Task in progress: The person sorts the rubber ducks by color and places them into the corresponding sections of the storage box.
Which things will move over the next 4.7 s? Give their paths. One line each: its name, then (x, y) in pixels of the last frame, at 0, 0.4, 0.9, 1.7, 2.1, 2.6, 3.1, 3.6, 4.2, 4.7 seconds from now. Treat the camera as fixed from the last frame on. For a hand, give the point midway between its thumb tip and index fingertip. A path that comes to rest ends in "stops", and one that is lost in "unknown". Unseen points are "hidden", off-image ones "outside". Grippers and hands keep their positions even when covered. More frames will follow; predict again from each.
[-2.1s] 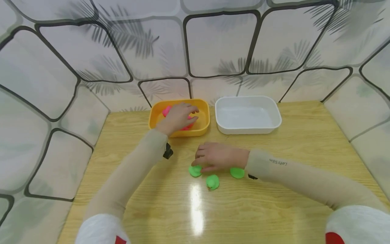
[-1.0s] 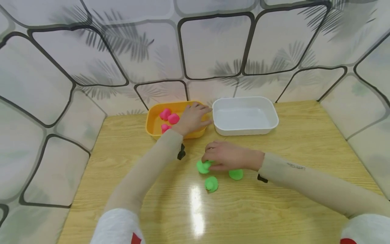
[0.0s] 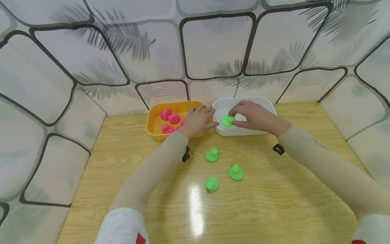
green rubber duck: (228, 121) (228, 108) (237, 116) stops
green rubber duck: (236, 173) (236, 173) (236, 173) (236, 173) (236, 173) (236, 173) (236, 174) (241, 175) (246, 163) (250, 141)
right hand: (231, 121) (231, 108) (230, 110) (237, 127) (236, 145) (234, 169) (236, 172) (239, 172) (245, 159) (251, 138)

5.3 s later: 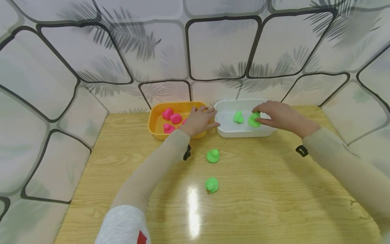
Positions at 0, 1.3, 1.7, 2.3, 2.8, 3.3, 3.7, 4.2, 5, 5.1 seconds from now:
green rubber duck: (255, 120) (264, 116) stops
green rubber duck: (212, 185) (212, 185) (212, 185) (212, 185) (212, 185) (212, 185) (212, 187) (214, 189) (229, 177) (232, 175)
right hand: (255, 118) (248, 129) (240, 143) (224, 169) (217, 179) (213, 185) (211, 187) (211, 191) (227, 179) (229, 175)

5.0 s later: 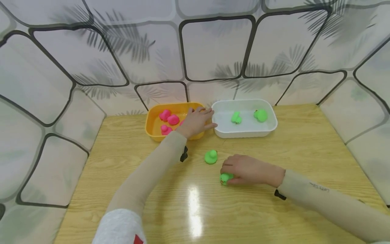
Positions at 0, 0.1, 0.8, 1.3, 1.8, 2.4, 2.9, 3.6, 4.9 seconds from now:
green rubber duck: (226, 178) (229, 175) (241, 150) (249, 126) (253, 117) (219, 124) stops
green rubber duck: (211, 157) (211, 157) (211, 157) (211, 157) (211, 157) (211, 157) (211, 157) (211, 157) (226, 157)
right hand: (224, 179) (227, 176) (240, 151) (248, 128) (252, 118) (246, 127) (232, 143) (214, 155) (227, 156)

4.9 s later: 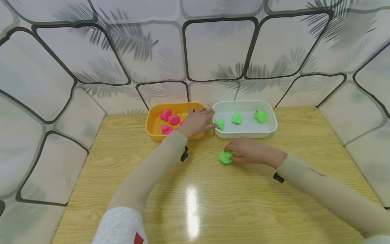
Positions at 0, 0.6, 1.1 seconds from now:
green rubber duck: (226, 157) (239, 142) (247, 125)
right hand: (228, 156) (242, 141) (251, 124)

